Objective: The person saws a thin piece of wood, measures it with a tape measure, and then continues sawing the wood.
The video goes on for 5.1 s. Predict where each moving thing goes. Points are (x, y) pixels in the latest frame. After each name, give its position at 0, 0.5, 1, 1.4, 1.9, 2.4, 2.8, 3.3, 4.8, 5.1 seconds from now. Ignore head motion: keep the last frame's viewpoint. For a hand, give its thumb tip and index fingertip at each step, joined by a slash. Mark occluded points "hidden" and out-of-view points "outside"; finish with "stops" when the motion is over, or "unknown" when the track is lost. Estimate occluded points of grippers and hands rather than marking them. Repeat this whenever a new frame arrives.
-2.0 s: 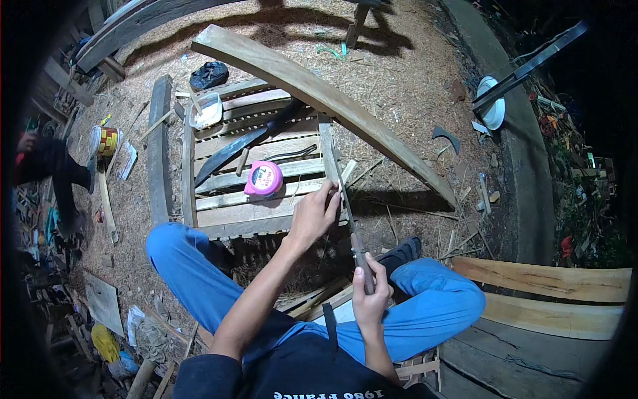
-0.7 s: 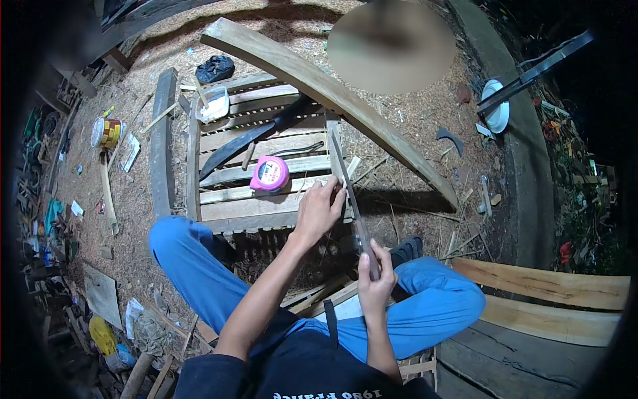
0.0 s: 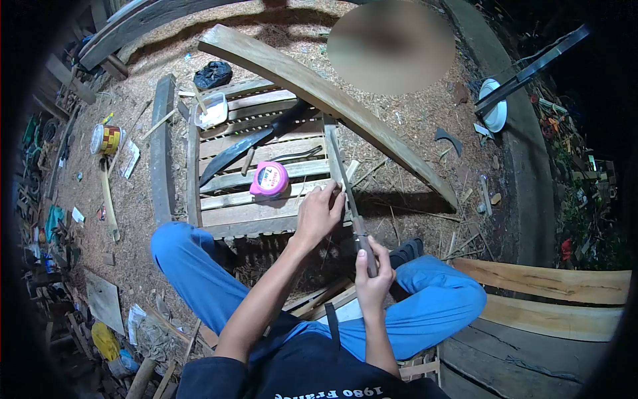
hand saw with brown handle: (353, 204) (357, 223) (357, 222) (357, 220) (354, 213) (360, 230) (360, 227) (355, 213) (356, 219) (360, 227)
right hand: (362, 253)/(369, 240) (367, 269)/(374, 255) (367, 268)/(375, 255) (367, 264)/(375, 250) (365, 260)/(372, 246) (368, 276)/(376, 263) (369, 269)/(377, 257) (366, 259)/(374, 246) (366, 266)/(374, 253) (371, 275)/(379, 260)

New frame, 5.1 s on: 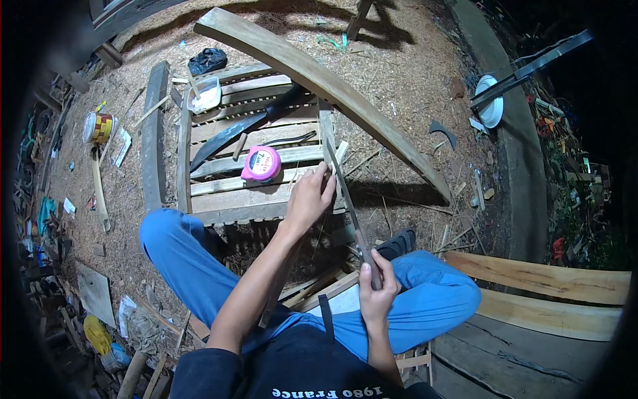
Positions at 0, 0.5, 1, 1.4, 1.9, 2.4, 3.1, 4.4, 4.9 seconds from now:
hand saw with brown handle: (354, 214) (350, 197) (352, 211) (354, 214) (346, 189) (350, 202) (347, 187) (348, 199) (343, 183)
right hand: (365, 263)/(373, 249) (359, 246)/(367, 232) (361, 258)/(369, 244) (363, 262)/(371, 249) (358, 237)/(366, 224) (361, 253)/(368, 240) (361, 234)/(368, 221) (360, 243)/(367, 233) (355, 229)/(362, 219)

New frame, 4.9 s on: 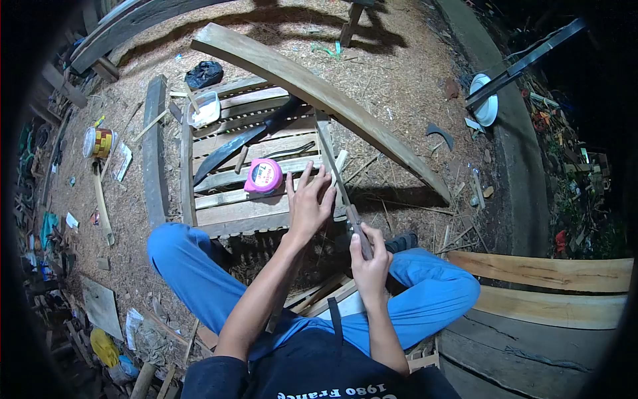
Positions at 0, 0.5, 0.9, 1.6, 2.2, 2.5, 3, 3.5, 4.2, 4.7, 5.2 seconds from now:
hand saw with brown handle: (343, 192) (342, 193) (341, 187) (341, 185) (350, 212) (349, 213) (348, 210) (344, 198) (344, 197) (344, 194) (355, 211)
right hand: (357, 235)/(363, 225) (356, 235)/(363, 224) (359, 232)/(364, 223) (357, 226)/(363, 215) (361, 250)/(367, 238) (366, 252)/(372, 240) (365, 250)/(372, 238) (358, 236)/(365, 226) (358, 236)/(365, 226) (361, 234)/(367, 223) (370, 249)/(375, 239)

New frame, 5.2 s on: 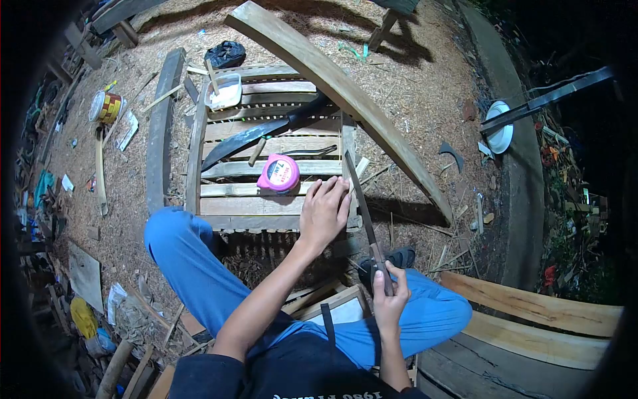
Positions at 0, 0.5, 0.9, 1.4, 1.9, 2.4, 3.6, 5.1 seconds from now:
hand saw with brown handle: (368, 224) (362, 212) (361, 208) (358, 198) (364, 214) (365, 228) (366, 223) (362, 207)
right hand: (377, 266)/(384, 256) (371, 252)/(378, 244) (369, 252)/(376, 242) (367, 241)/(375, 232) (371, 257)/(378, 248) (374, 272)/(380, 264) (376, 269)/(381, 261) (373, 252)/(379, 245)

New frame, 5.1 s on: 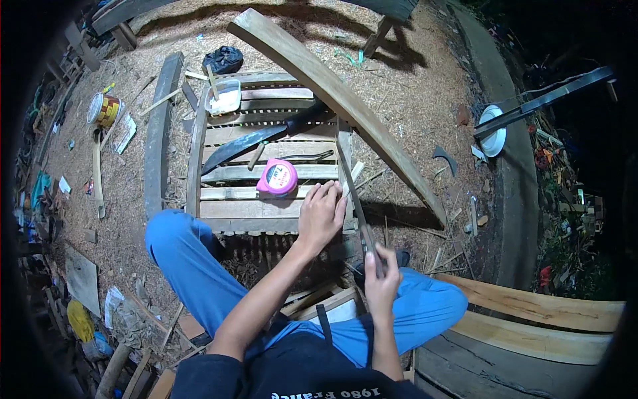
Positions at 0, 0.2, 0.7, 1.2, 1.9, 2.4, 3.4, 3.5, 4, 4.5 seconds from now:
hand saw with brown handle: (359, 209) (359, 222) (355, 200) (355, 203) (361, 222) (375, 215) (350, 194) (350, 192) (359, 222) (355, 205)
thin pale wooden strip: (356, 173) (355, 172) (357, 172) (356, 172) (343, 169) (350, 178) (352, 172) (353, 173) stops
right hand: (370, 253)/(375, 246) (369, 264)/(375, 256) (366, 241)/(372, 233) (366, 242)/(373, 232) (375, 264)/(380, 257) (381, 270)/(388, 261) (363, 236)/(369, 227) (363, 233)/(369, 224) (368, 264)/(373, 256) (366, 248)/(372, 239)

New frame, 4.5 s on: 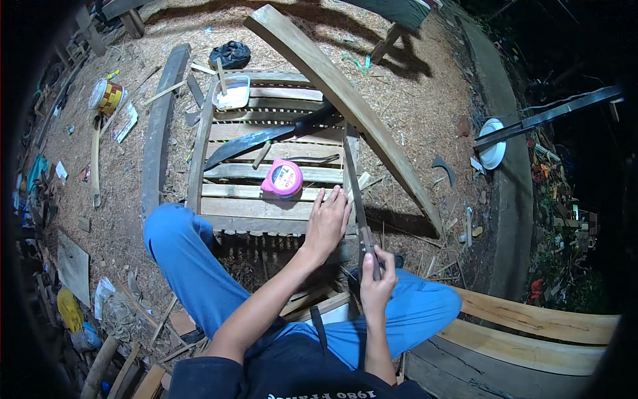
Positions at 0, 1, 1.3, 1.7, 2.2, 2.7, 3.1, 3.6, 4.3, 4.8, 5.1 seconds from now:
hand saw with brown handle: (360, 210) (356, 197) (365, 228) (361, 219) (358, 202) (358, 203) (358, 201) (360, 217) (358, 198) (361, 206) (357, 198)
right hand: (368, 253)/(374, 245) (365, 238)/(371, 231) (373, 270)/(377, 264) (369, 261)/(374, 255) (369, 242)/(374, 236) (367, 244)/(373, 237) (370, 242)/(374, 235) (370, 259)/(375, 252) (368, 234)/(372, 228) (372, 244)/(375, 238) (366, 235)/(371, 227)

